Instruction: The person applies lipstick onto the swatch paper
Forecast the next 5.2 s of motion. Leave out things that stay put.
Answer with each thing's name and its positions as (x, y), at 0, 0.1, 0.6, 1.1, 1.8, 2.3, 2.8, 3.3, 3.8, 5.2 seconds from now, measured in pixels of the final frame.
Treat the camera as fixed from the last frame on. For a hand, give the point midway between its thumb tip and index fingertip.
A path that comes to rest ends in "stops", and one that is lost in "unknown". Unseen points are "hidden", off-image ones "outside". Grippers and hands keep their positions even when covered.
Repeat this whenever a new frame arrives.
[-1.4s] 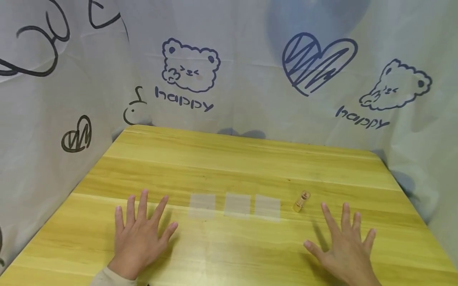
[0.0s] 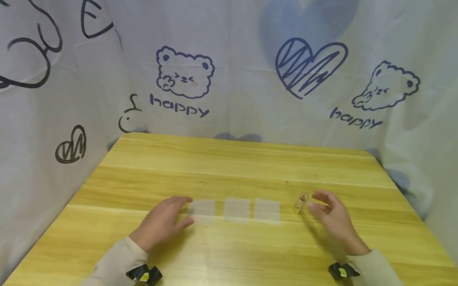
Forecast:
silver lipstick tube with red tip: (302, 200) (302, 200) (302, 201) (301, 201) (300, 200) (298, 198) (292, 194) (283, 192) (275, 194) (254, 200)
clear lipstick cap: (298, 207) (298, 207) (297, 209) (297, 209) (297, 207) (297, 202) (291, 188) (278, 184) (269, 188) (243, 200)
left hand: (194, 206) (196, 206) (200, 210) (200, 212) (200, 212) (200, 212) (202, 211) (213, 203) (221, 201) (240, 196)
right hand: (306, 193) (303, 193) (292, 197) (292, 204) (291, 200) (290, 198) (284, 194) (276, 191) (270, 193) (251, 196)

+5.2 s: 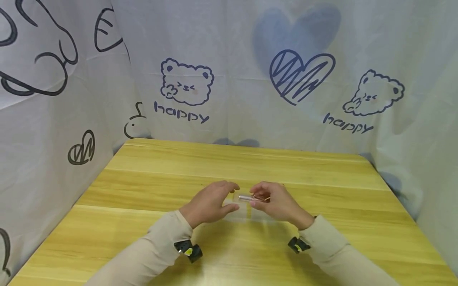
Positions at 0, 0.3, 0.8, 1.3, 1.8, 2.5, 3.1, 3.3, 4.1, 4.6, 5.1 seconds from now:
silver lipstick tube with red tip: (250, 199) (247, 200) (247, 200) (248, 202) (252, 200) (258, 198) (262, 198) (263, 200) (266, 203) stops
clear lipstick cap: (240, 198) (236, 200) (235, 200) (234, 201) (232, 200) (230, 199) (232, 204) (235, 205) (236, 222) (236, 224) (234, 226)
left hand: (237, 195) (238, 197) (238, 199) (238, 200) (233, 198) (229, 197) (230, 202) (232, 206) (236, 224) (235, 225) (233, 227)
right hand: (248, 195) (244, 198) (244, 199) (245, 200) (249, 199) (255, 196) (259, 197) stops

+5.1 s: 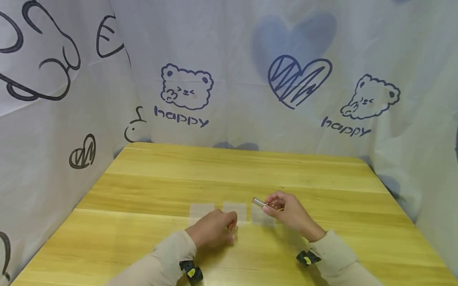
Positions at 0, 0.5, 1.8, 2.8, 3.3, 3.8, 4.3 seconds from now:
silver lipstick tube with red tip: (265, 205) (263, 205) (247, 198) (246, 194) stops
left hand: (232, 230) (232, 230) (241, 189) (241, 185) stops
right hand: (261, 202) (259, 203) (247, 193) (247, 193) (247, 192) stops

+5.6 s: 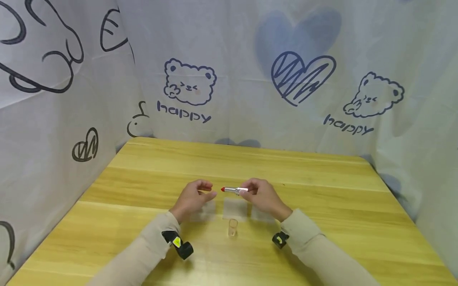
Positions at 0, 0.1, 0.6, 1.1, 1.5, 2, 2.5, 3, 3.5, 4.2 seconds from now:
silver lipstick tube with red tip: (236, 191) (235, 191) (232, 190) (232, 191) (228, 190) (222, 190) (220, 192) (220, 192) (220, 193) (218, 196)
translucent square swatch paper: (203, 210) (203, 210) (203, 210) (207, 207) (209, 202) stops
left hand: (214, 188) (212, 190) (205, 202) (201, 207) (204, 202) stops
right hand: (238, 190) (236, 190) (232, 188) (231, 189) (228, 188) (222, 187) (219, 189) (218, 190) (219, 191) (216, 193)

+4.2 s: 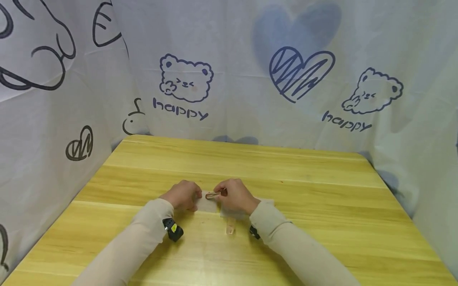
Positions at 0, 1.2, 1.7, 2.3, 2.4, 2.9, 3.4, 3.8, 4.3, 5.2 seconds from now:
silver lipstick tube with red tip: (215, 195) (213, 202) (212, 205) (217, 198) (219, 195) (230, 190) (241, 190) stops
translucent square swatch paper: (232, 213) (232, 213) (232, 213) (232, 213) (232, 213) (232, 213) (232, 213) (236, 205) stops
left hand: (199, 200) (199, 200) (198, 201) (198, 199) (198, 198) (207, 194) (219, 196) (225, 202) stops
right hand: (214, 192) (212, 200) (211, 202) (218, 194) (219, 192) (228, 187) (238, 187) (242, 187) stops

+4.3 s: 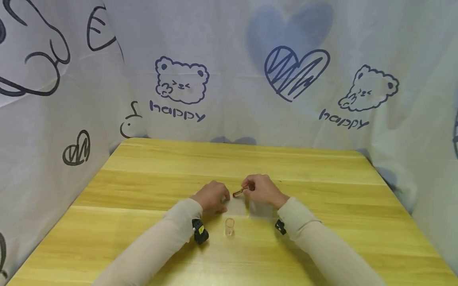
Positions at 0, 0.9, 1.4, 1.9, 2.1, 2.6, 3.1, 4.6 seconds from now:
silver lipstick tube with red tip: (243, 190) (242, 190) (242, 192) (243, 195) (243, 196) (242, 198) stops
right hand: (241, 188) (240, 187) (240, 188) (240, 191) (241, 191) (241, 193) (240, 197) (245, 196)

